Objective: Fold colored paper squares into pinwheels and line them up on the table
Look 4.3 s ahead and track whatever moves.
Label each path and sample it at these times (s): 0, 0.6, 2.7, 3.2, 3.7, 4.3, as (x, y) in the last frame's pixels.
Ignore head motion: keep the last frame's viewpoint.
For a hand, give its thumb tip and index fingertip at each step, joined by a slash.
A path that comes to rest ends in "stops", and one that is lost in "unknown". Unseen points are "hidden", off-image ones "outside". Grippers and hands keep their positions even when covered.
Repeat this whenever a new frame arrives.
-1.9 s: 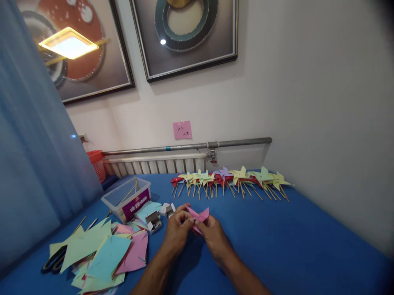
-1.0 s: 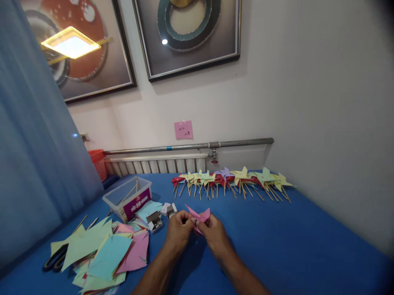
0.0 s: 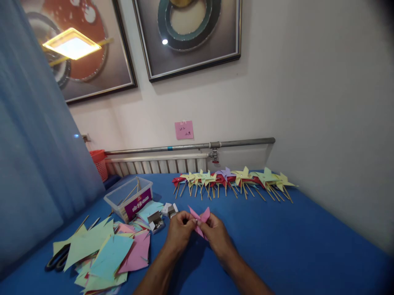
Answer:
pink paper pinwheel: (200, 220) (200, 221) (194, 228) (196, 225) (206, 215) (207, 216)
thin wooden stick: hidden hidden hidden hidden (190, 206) (195, 222)
right hand: (193, 218)/(198, 221) (194, 218)/(196, 219) (191, 226)/(195, 226) (194, 223)/(198, 224) (202, 214)/(206, 215) (202, 213)/(206, 214)

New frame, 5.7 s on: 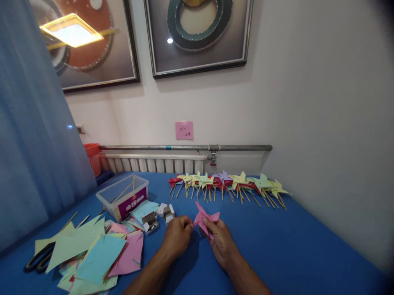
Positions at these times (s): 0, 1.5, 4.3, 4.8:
pink paper pinwheel: (205, 220) (205, 220) (197, 195) (215, 179)
thin wooden stick: (191, 225) hidden (188, 210) (209, 189)
left hand: (188, 226)/(192, 232) (189, 227)/(192, 233) (182, 221)/(186, 224) (206, 195)/(209, 197)
right hand: (200, 216)/(203, 218) (200, 216)/(203, 218) (200, 217)/(199, 230) (206, 213)/(204, 226)

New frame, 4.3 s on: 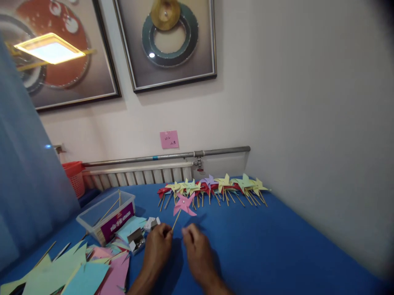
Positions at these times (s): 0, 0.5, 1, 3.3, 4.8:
pink paper pinwheel: (184, 203) (201, 185) (203, 181) stops
thin wooden stick: (176, 220) (196, 195) hidden hidden hidden
pink paper square with slits: (117, 275) (117, 275) (117, 275) (84, 253) (177, 239)
left hand: (170, 233)/(174, 236) (194, 202)/(197, 203) (196, 216)/(199, 222) (81, 242)/(86, 245) (172, 220)/(168, 224)
right hand: (185, 226)/(186, 240) (191, 221)/(190, 235) (193, 220)/(192, 231) (184, 226)/(189, 240) (178, 232)/(174, 231)

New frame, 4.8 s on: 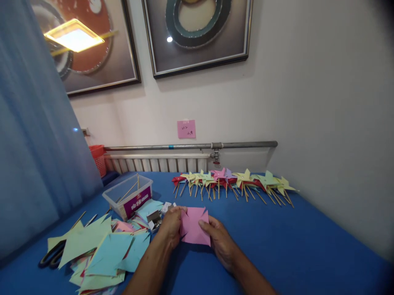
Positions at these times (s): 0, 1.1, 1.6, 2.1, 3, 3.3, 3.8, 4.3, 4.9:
pink paper square with slits: (196, 225) (208, 223) (207, 223) (201, 221) (195, 218) (191, 217) (196, 222) (198, 224) (200, 224)
left hand: (190, 207)/(186, 211) (194, 217)/(201, 221) (195, 217)/(201, 222) (201, 218)/(195, 223) (195, 215)/(185, 219) (191, 214)/(183, 217) (197, 220)/(188, 222) (199, 221)/(190, 223) (204, 221)/(195, 223)

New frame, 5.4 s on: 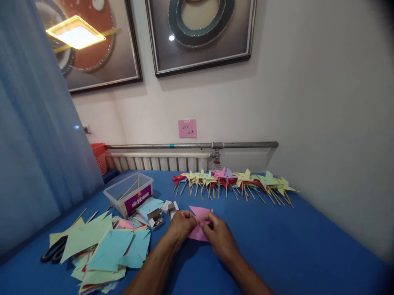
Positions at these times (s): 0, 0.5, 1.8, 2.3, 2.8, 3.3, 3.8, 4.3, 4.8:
pink paper square with slits: (199, 223) (199, 221) (201, 221) (189, 211) (193, 210) (197, 213) (200, 213) (203, 221) (196, 217)
left hand: (202, 219)/(193, 222) (200, 216)/(193, 219) (203, 217)/(193, 221) (191, 207)/(184, 211) (198, 210)/(190, 215) (200, 216)/(191, 218) (206, 217)/(197, 219) (203, 220)/(196, 224) (200, 221)/(194, 222)
right hand: (201, 221)/(201, 225) (201, 213)/(201, 210) (197, 216)/(197, 217) (200, 229)/(192, 214) (198, 221)/(195, 223) (198, 213)/(201, 222) (202, 214)/(207, 205) (205, 209)/(209, 212) (202, 220)/(200, 222)

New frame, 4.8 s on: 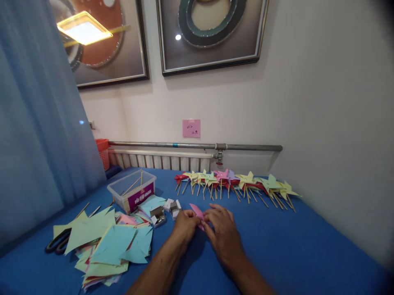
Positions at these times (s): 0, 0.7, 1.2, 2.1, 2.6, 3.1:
pink paper square with slits: (199, 216) (201, 220) (205, 224) (207, 222) (204, 216) (208, 217)
left hand: (202, 221)/(197, 221) (202, 222)/(197, 222) (202, 224)/(200, 223) (208, 220)/(203, 225) (204, 213)/(198, 219) (209, 215)/(202, 220)
right hand: (205, 219)/(202, 222) (206, 218)/(202, 222) (206, 220)/(202, 210) (209, 221)/(203, 211) (206, 211)/(205, 209) (205, 213)/(204, 214)

